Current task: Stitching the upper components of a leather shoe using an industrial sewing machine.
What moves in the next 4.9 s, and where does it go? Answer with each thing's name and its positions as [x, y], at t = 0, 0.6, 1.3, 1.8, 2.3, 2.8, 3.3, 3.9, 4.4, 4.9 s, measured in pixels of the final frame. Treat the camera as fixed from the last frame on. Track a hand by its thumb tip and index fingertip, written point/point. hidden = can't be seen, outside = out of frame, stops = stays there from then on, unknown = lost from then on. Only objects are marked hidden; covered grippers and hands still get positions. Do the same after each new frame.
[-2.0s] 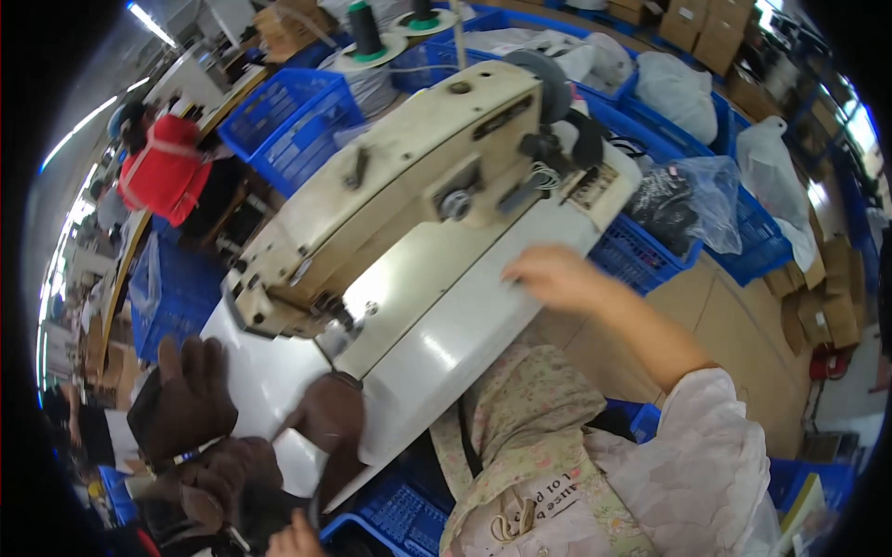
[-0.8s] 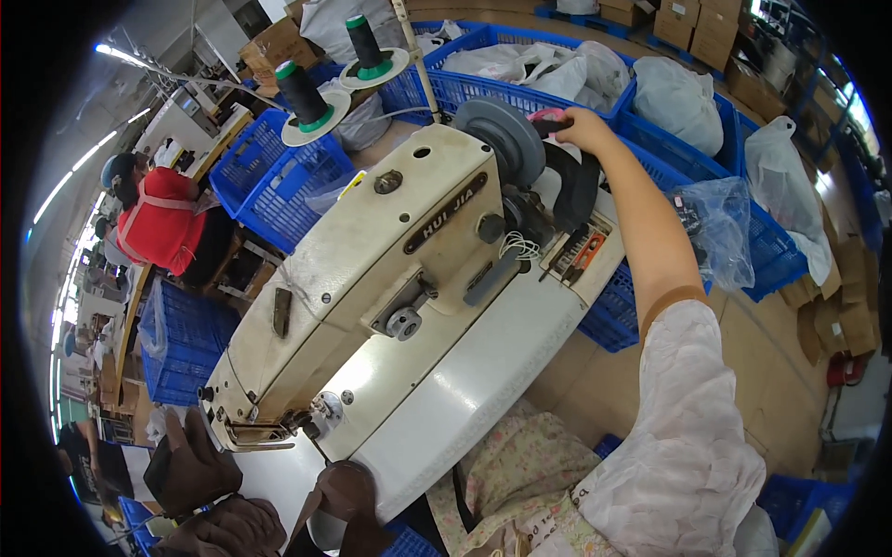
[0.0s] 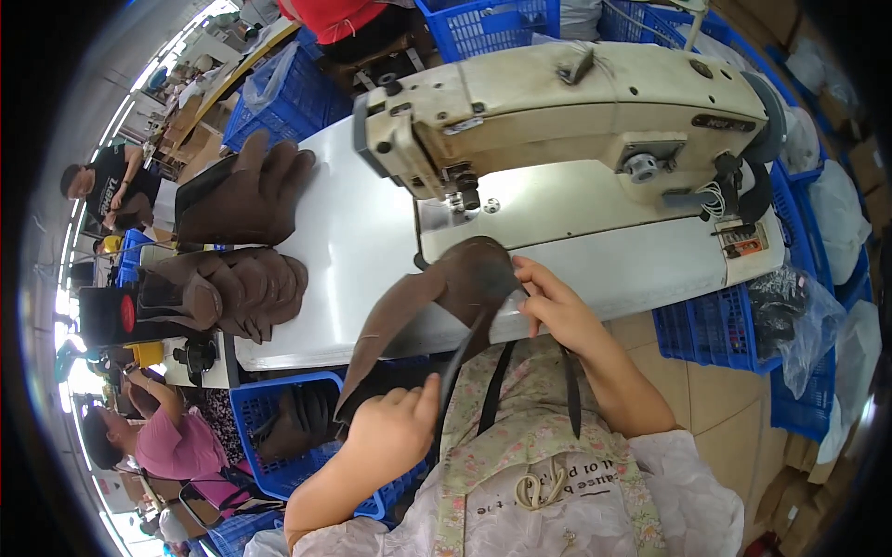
brown leather shoe upper: [439, 299] [447, 311] [455, 331] [448, 329] [454, 319] [410, 289] [414, 329] [444, 293] [439, 300] [451, 302]
curved black leather strip: [569, 359] [541, 328] [550, 327] [538, 329] [538, 333] [509, 338] [506, 355] [536, 324] [536, 345] [545, 261]
left hand: [422, 425]/[431, 375] [392, 338]/[396, 266] [472, 246]/[470, 231] [463, 243]/[464, 215] [440, 347]/[426, 288] [384, 320]/[401, 270] [411, 357]/[424, 306] [445, 323]/[466, 270] [449, 328]/[464, 288] [461, 307]/[472, 266]
right hand: [524, 303]/[515, 269] [520, 296]/[517, 276] [525, 307]/[519, 291] [515, 309]/[506, 292] [523, 309]/[519, 289] [489, 302]/[486, 277] [483, 338]/[479, 321] [516, 320]/[521, 293] [517, 348]/[520, 315] [537, 268]/[546, 227]

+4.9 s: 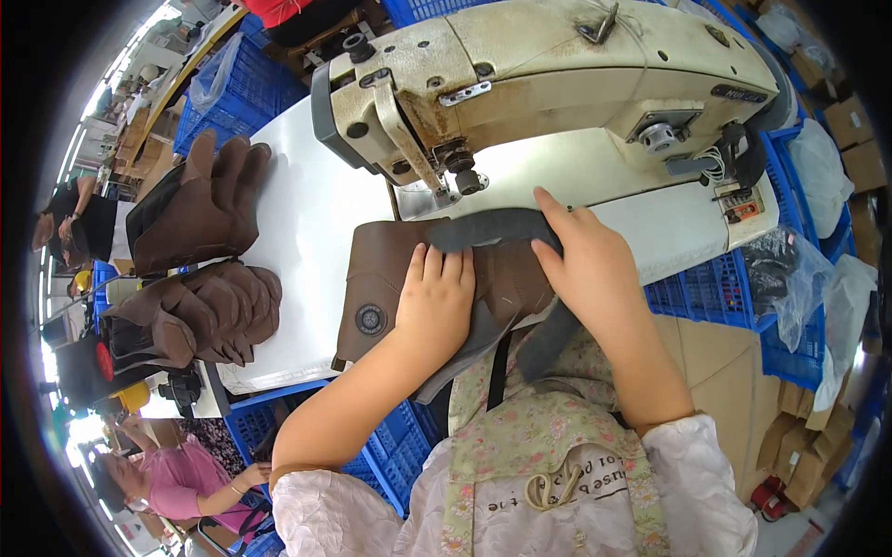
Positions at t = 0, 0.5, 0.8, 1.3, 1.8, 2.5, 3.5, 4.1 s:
brown leather shoe upper: [446, 292] [449, 290] [440, 294] [437, 294] [430, 281] [421, 266] stops
curved black leather strip: [546, 240] [561, 237] [566, 247] [563, 251] [550, 243] [538, 239] stops
left hand: [458, 297]/[465, 251] [462, 300]/[467, 248] [463, 319]/[467, 255] [464, 320]/[470, 251] [449, 296]/[462, 231] [435, 275]/[452, 217] [433, 268]/[450, 214] [440, 268]/[453, 216]
right hand: [542, 250]/[548, 204] [486, 255]/[476, 226] [501, 270]/[495, 241] [495, 274]/[492, 242] [484, 251]/[482, 226] [476, 229]/[484, 217] [477, 224]/[482, 210] [477, 226]/[480, 205]

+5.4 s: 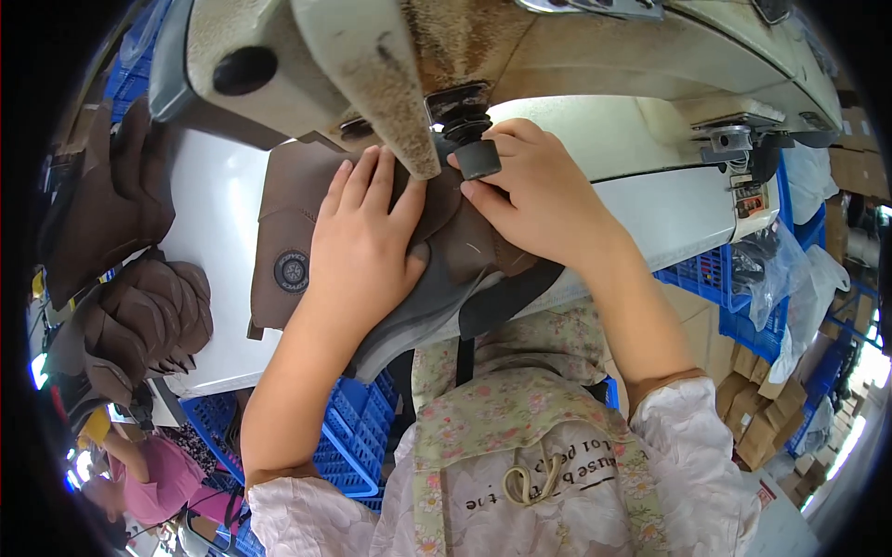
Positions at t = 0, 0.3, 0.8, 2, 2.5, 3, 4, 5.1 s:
brown leather shoe upper: [383, 240] [374, 238] [364, 224] [349, 204] [354, 212] [345, 215] [343, 215] [343, 204]
curved black leather strip: [544, 206] [537, 206] [531, 207] [514, 216] [505, 214] [504, 218] [499, 211] [500, 209]
left hand: [395, 241]/[416, 173] [397, 238]/[419, 169] [405, 220]/[419, 162] [447, 246]/[460, 180] [415, 256]/[452, 194] [408, 258]/[447, 197] [430, 264]/[473, 220] [440, 263]/[473, 220]
right hand: [470, 190]/[461, 164] [467, 189]/[465, 171] [473, 197]/[467, 164] [553, 200]/[504, 169] [531, 230]/[511, 202] [531, 235]/[513, 206] [526, 255]/[511, 235] [531, 261]/[511, 235]

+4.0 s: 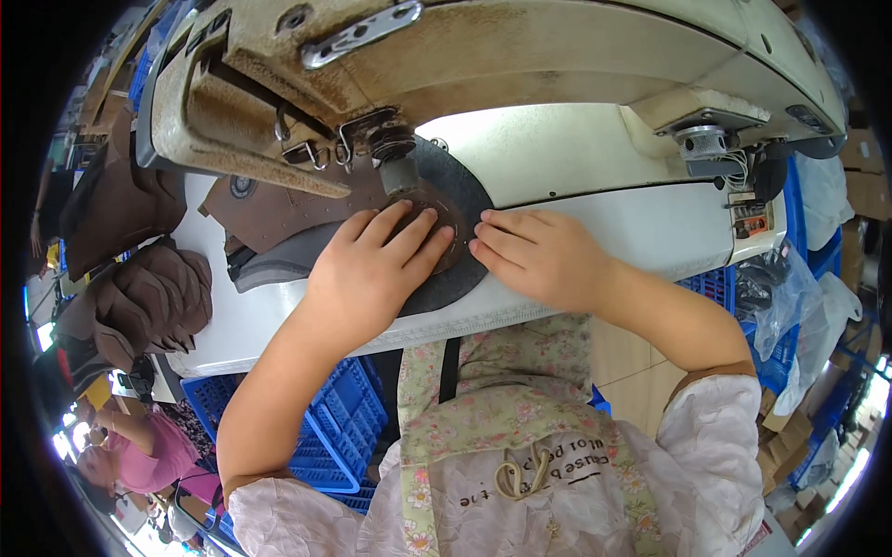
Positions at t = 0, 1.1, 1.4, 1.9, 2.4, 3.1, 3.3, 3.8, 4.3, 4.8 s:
brown leather shoe upper: [328, 220] [330, 211] [330, 206] [327, 191] [321, 177] [322, 154] [320, 150] [311, 142] [312, 149] [305, 150]
curved black leather strip: [475, 223] [477, 221] [478, 223] [468, 225] [453, 217] [435, 212] [425, 207] [410, 199] [393, 202] [389, 193]
left hand: [405, 271]/[447, 230] [416, 270]/[448, 230] [415, 268]/[445, 232] [403, 267]/[433, 237] [389, 266]/[419, 238] [376, 258]/[397, 231] [357, 245]/[385, 224] [342, 222]/[372, 200] [346, 204]/[369, 183] [347, 190]/[368, 163]
right hand: [501, 268]/[486, 246] [506, 273]/[487, 247] [505, 275]/[484, 249] [493, 279]/[471, 257] [473, 291]/[452, 263] [441, 287]/[426, 261] [425, 282]/[409, 257] [402, 259]/[392, 237] [394, 235]/[393, 224] [402, 220]/[396, 200]

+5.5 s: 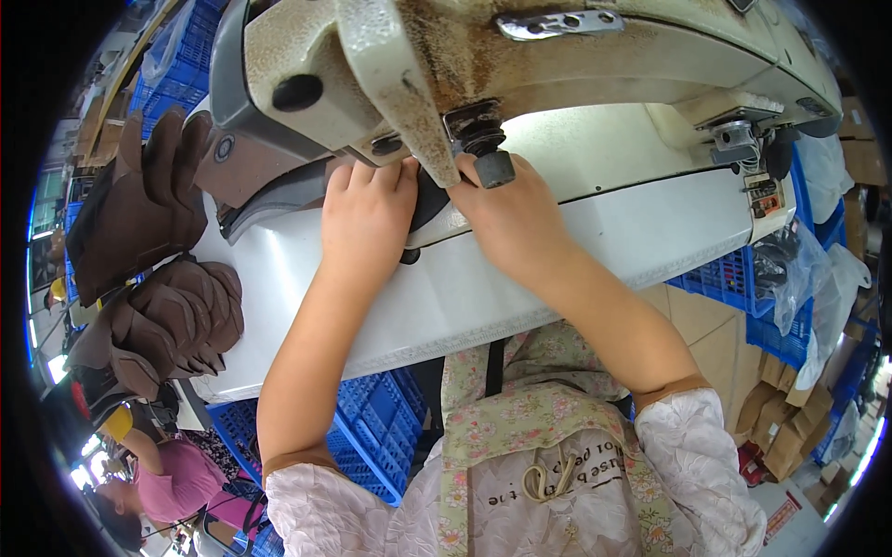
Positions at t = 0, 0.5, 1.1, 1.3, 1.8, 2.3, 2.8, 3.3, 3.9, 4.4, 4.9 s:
brown leather shoe upper: [314, 174] [300, 184] [291, 189] [280, 204] [286, 240] [286, 252] [297, 247] [288, 249] [292, 249] [297, 249] [302, 256]
curved black leather strip: [435, 195] [429, 195] [410, 208] [429, 210] [433, 207] [436, 213] [434, 210] [433, 212] [433, 211] [436, 203] [435, 201]
left hand: [395, 185]/[415, 152] [386, 202]/[403, 165] [268, 233]/[279, 200] [259, 252]/[264, 234] [327, 254]/[337, 211] [353, 264]/[394, 212] [346, 257]/[392, 207] [351, 261]/[394, 209] [340, 302]/[376, 239] [356, 293]/[382, 234] [364, 294]/[390, 229]
right hand: [463, 208]/[470, 208] [469, 194]/[451, 172] [461, 214]/[451, 197] [468, 210]/[454, 194] [472, 198]/[460, 191] [471, 203]/[461, 194] [471, 206]/[464, 199] [471, 211]/[458, 195] [468, 231]/[457, 209] [470, 221]/[454, 200] [472, 205]/[460, 187]

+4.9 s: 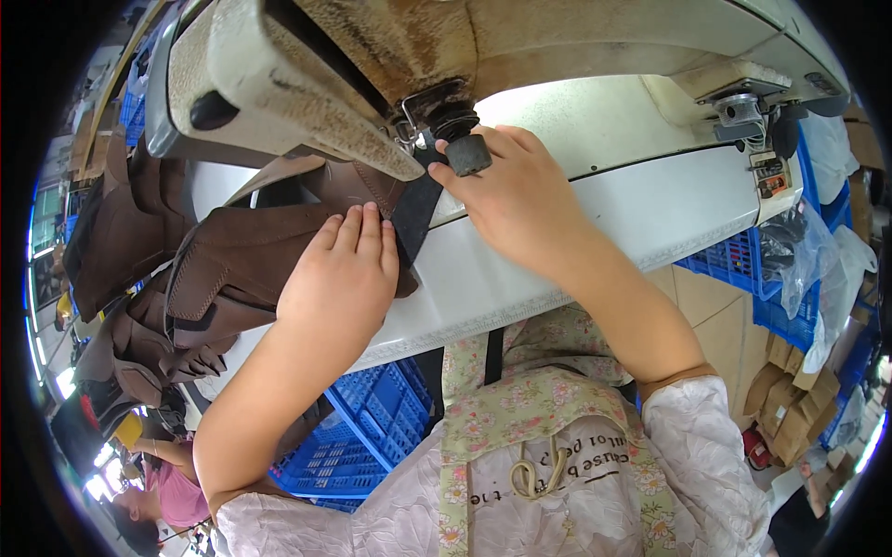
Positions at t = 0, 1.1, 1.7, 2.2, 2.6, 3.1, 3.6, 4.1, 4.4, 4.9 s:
brown leather shoe upper: [290, 253] [290, 258] [289, 255] [291, 259] [302, 262] [327, 272] [337, 275] [344, 265] [345, 255] [346, 257]
curved black leather strip: [422, 188] [418, 188] [417, 187] [421, 180] [425, 180] [431, 174] [438, 166] [441, 182] stops
left hand: [357, 287]/[379, 220] [346, 310]/[362, 255] [351, 310]/[366, 256] [355, 309]/[370, 259] [369, 310]/[379, 263] [401, 307]/[409, 263] [425, 296]/[425, 254] [434, 281]/[432, 240] [442, 264]/[440, 224] [450, 266]/[444, 229]
right hand: [461, 191]/[447, 173] [435, 234]/[421, 212] [436, 240]/[420, 212] [434, 266]/[416, 233] [443, 267]/[425, 232] [459, 250]/[443, 222] [469, 229]/[452, 207] [474, 216]/[454, 196] [475, 200]/[457, 181] [487, 234]/[461, 204]

